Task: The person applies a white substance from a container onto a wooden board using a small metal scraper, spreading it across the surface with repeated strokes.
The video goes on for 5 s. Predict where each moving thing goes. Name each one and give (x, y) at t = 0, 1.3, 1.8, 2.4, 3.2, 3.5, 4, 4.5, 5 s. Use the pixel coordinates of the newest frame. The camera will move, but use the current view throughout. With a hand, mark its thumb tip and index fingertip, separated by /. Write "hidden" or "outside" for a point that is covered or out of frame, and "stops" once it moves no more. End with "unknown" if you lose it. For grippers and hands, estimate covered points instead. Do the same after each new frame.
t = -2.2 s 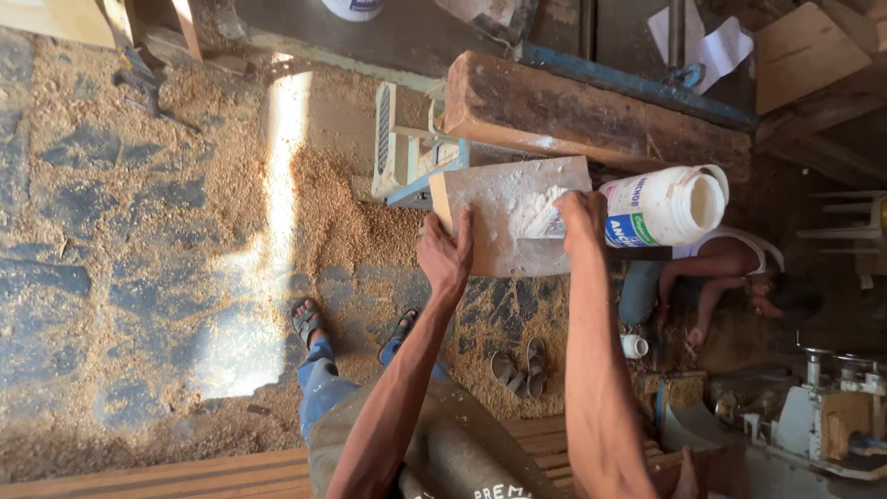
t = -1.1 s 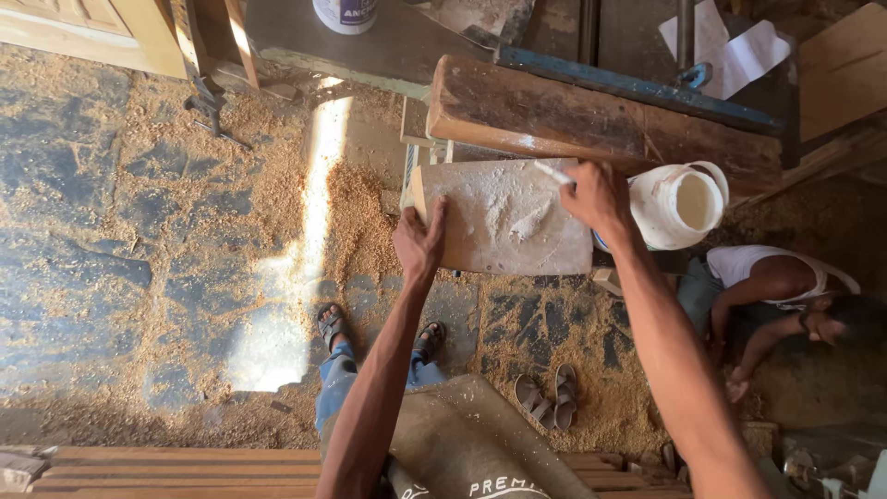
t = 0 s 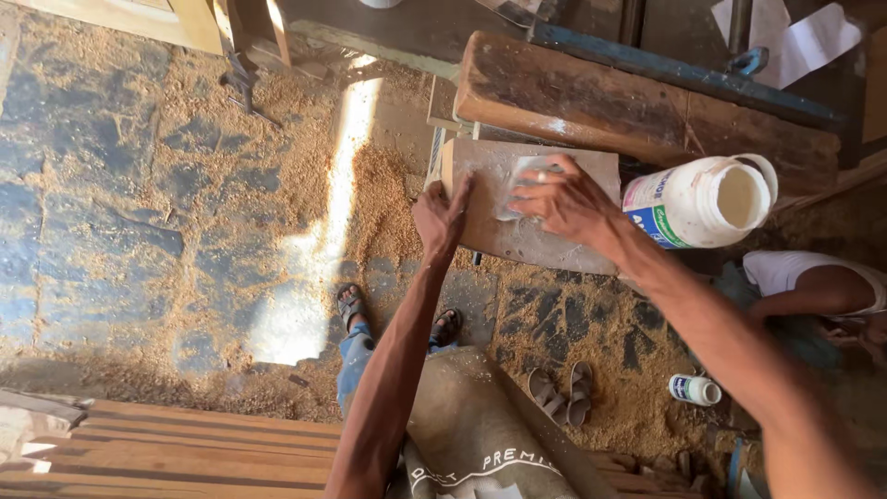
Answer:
small metal scraper: (527, 187) (643, 260) (617, 293) (615, 226) (603, 263) (603, 250) (574, 226) (571, 214) (583, 215)
smaller white jar of paste: (380, 3) (380, 3) (380, 3) (380, 3) (452, 13) (507, 100) (534, 127) (554, 129) (578, 125)
left hand: (468, 176)/(453, 201) (394, 40)/outside outside outside (453, 30)/outside (538, 131)/(605, 91) (547, 169)/(629, 153) (565, 177)/(652, 165) (602, 174)/(669, 173)
right hand: (543, 209)/(518, 209) (660, 268)/(671, 253) (633, 296)/(646, 291) (627, 230)/(643, 210) (616, 275)/(615, 261) (614, 270)/(613, 258) (575, 229)/(583, 218) (569, 220)/(574, 212) (580, 221)/(587, 214)

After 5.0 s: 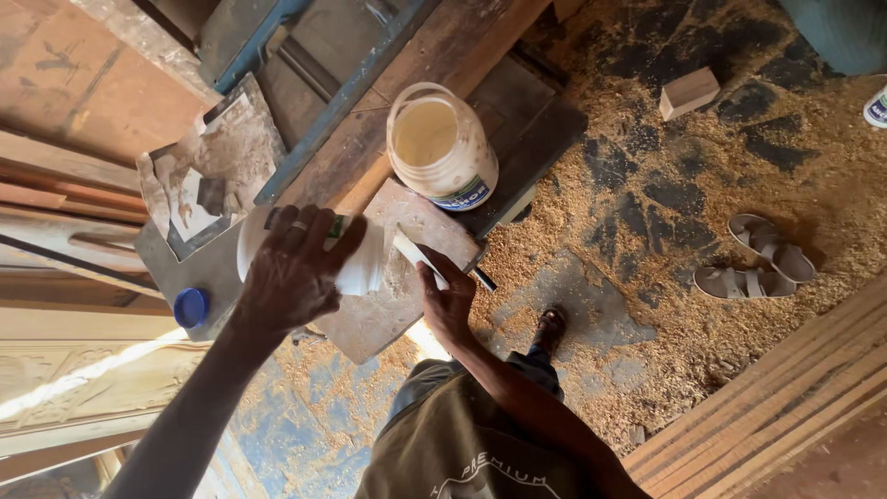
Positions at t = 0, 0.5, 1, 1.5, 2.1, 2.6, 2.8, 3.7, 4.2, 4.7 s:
small metal scraper: (419, 258) (417, 247) (392, 277) (412, 291) (418, 269) (440, 311) (418, 298) (410, 322) (391, 305) (409, 302)
smaller white jar of paste: (313, 251) (324, 231) (303, 233) (224, 290) (241, 267) stops
rectangular wooden mixing board: (388, 270) (388, 270) (388, 270) (388, 270) (388, 270) (385, 309) (383, 305) (396, 320) (391, 315) (387, 314)
left hand: (339, 281)/(358, 223) (356, 268)/(367, 197) (309, 268)/(227, 226) (198, 292)/(147, 320) (313, 369)/(299, 358) (356, 379)/(370, 394) (356, 384)/(370, 399) (345, 365)/(362, 356) (341, 362)/(355, 352) (333, 358)/(352, 354)
right hand: (422, 265)/(421, 251) (419, 256)/(414, 242) (403, 281)/(395, 268) (446, 311)/(400, 281) (435, 281)/(414, 261) (439, 298)/(452, 306) (421, 290)/(422, 288) (433, 337)/(405, 312) (415, 312)/(389, 302) (426, 315)/(416, 302)

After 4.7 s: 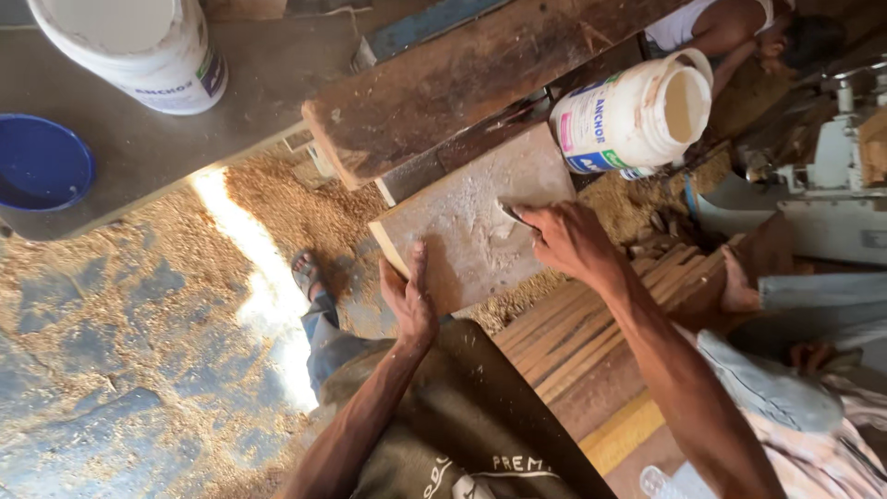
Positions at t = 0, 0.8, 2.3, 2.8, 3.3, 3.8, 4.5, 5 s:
small metal scraper: (514, 213) (547, 205) (539, 215) (526, 214) (516, 213) (536, 206) (539, 223) (513, 171)
rectangular wooden mixing board: (475, 218) (473, 213) (485, 201) (487, 213) (471, 202) (474, 216) (481, 197) (483, 194)
left hand: (418, 251)/(411, 252) (420, 247)/(411, 242) (428, 245)/(420, 254) (438, 242)/(422, 259) (423, 237)/(408, 260) (433, 238)/(413, 261) (438, 229)/(419, 248) (434, 230)/(426, 246)
right hand: (546, 232)/(524, 215) (561, 205)/(567, 189) (565, 223)/(535, 226) (547, 206)/(523, 206) (531, 219)/(538, 218) (543, 187)/(546, 198) (565, 231)/(544, 221) (548, 183)/(522, 169)

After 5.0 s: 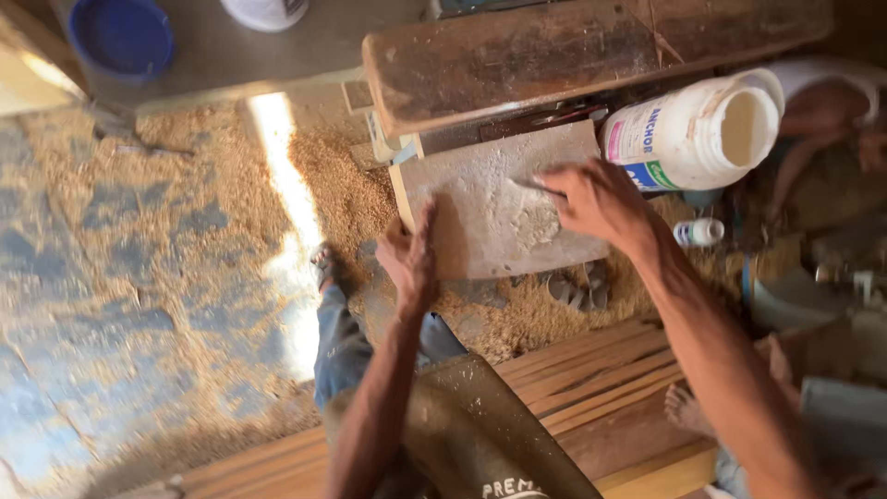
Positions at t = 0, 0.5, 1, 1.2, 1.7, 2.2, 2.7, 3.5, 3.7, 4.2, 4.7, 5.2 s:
small metal scraper: (534, 184) (537, 231) (551, 195) (548, 181) (534, 206) (530, 203) (532, 201) (529, 188) (520, 210) (543, 189) (568, 221) (550, 231)
rectangular wooden mixing board: (499, 202) (474, 193) (478, 190) (483, 194) (486, 199) (493, 185) (497, 205) (492, 192) (488, 190) (488, 201) (497, 195) (490, 194)
left hand: (435, 212)/(425, 232) (418, 197)/(404, 228) (423, 198)/(408, 224) (426, 197)/(409, 227) (424, 198)/(403, 230) (428, 183)/(409, 207) (434, 208)/(420, 216) (420, 193)/(400, 221) (420, 190)/(401, 221) (418, 195)/(406, 215) (426, 186)/(408, 217) (417, 186)/(402, 216)
right hand: (565, 205)/(543, 184) (540, 216)/(542, 233) (571, 185)/(569, 187) (554, 207)/(554, 186) (553, 228)/(535, 205) (559, 216)/(541, 194) (547, 227)/(535, 205) (555, 204)/(529, 178) (549, 223)/(524, 201) (552, 219)/(545, 190) (565, 233)/(556, 211) (567, 244)/(552, 220)

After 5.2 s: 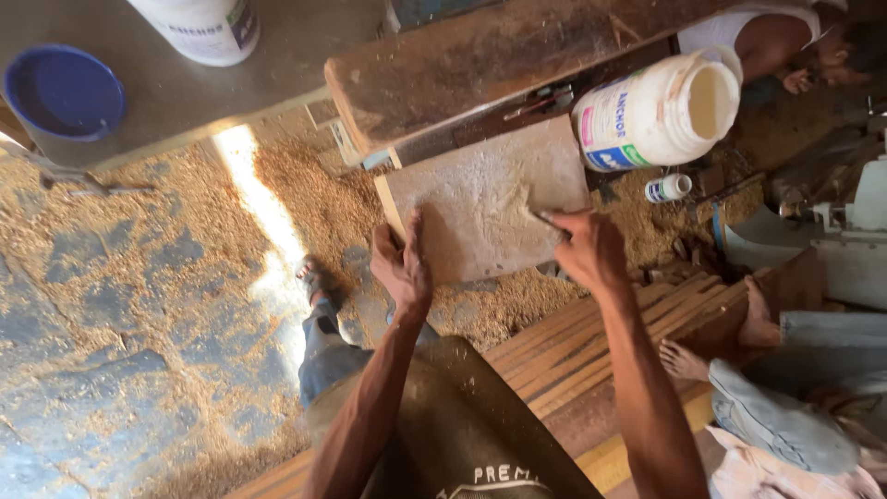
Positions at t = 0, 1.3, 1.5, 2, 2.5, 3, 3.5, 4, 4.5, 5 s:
small metal scraper: (546, 222) (518, 187) (526, 240) (566, 161) (535, 177) (523, 207) (525, 251) (552, 165) (500, 206) (532, 208)
rectangular wooden mixing board: (485, 202) (479, 212) (477, 193) (472, 199) (456, 183) (455, 193) (488, 187) (475, 192) (476, 184) (492, 189)
left hand: (412, 210)/(401, 240) (412, 218)/(403, 246) (406, 206)/(400, 235) (414, 221)/(395, 229) (408, 211)/(398, 224) (396, 207)/(383, 204) (412, 209)/(404, 222) (411, 224)/(393, 220) (406, 223)/(387, 219) (417, 216)/(409, 221)
right hand: (565, 232)/(546, 210) (549, 225)/(537, 188) (535, 268)/(524, 228) (580, 181)/(580, 172) (543, 188)/(537, 187) (539, 207)/(538, 186) (537, 272)/(526, 233) (557, 172)/(550, 156) (524, 222)/(507, 205) (543, 228)/(540, 192)

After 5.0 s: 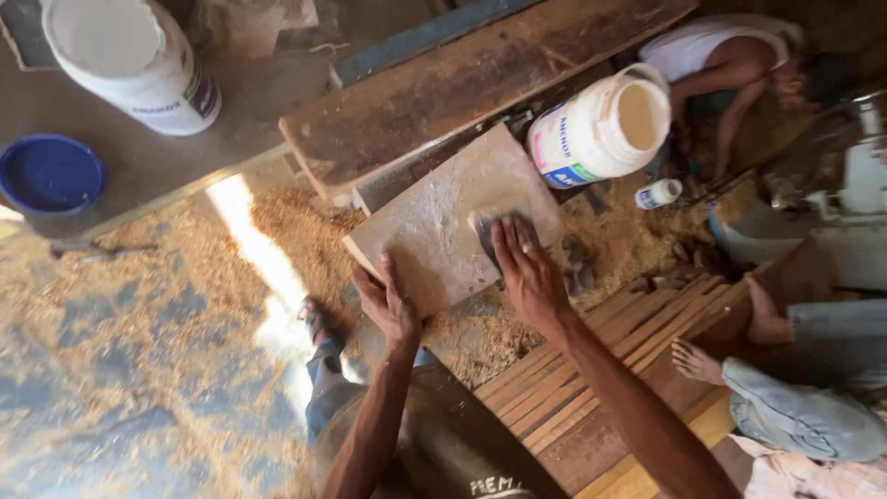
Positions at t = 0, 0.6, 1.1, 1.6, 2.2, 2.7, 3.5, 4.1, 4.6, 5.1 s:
small metal scraper: (502, 236) (519, 178) (490, 205) (471, 247) (525, 243) (423, 203) (404, 257) (477, 210) (491, 216) (493, 167)
rectangular wooden mixing board: (455, 223) (440, 207) (443, 220) (450, 216) (456, 206) (460, 213) (453, 205) (453, 205) (461, 201) (453, 202)
left hand: (385, 256)/(381, 261) (382, 248)/(369, 251) (377, 251)/(373, 260) (382, 248)/(377, 257) (391, 246)/(384, 251) (399, 297)/(368, 276) (381, 308)/(364, 275) (378, 306)/(357, 282) (419, 259)/(400, 259) (414, 242)/(380, 238)
right hand: (515, 254)/(506, 219) (532, 206)/(538, 199) (500, 219)/(500, 214) (499, 245)/(475, 226) (550, 254)/(523, 234) (456, 188)/(432, 202) (443, 253)/(426, 267) (500, 224)/(473, 238) (516, 221)/(495, 227) (527, 172)/(506, 161)

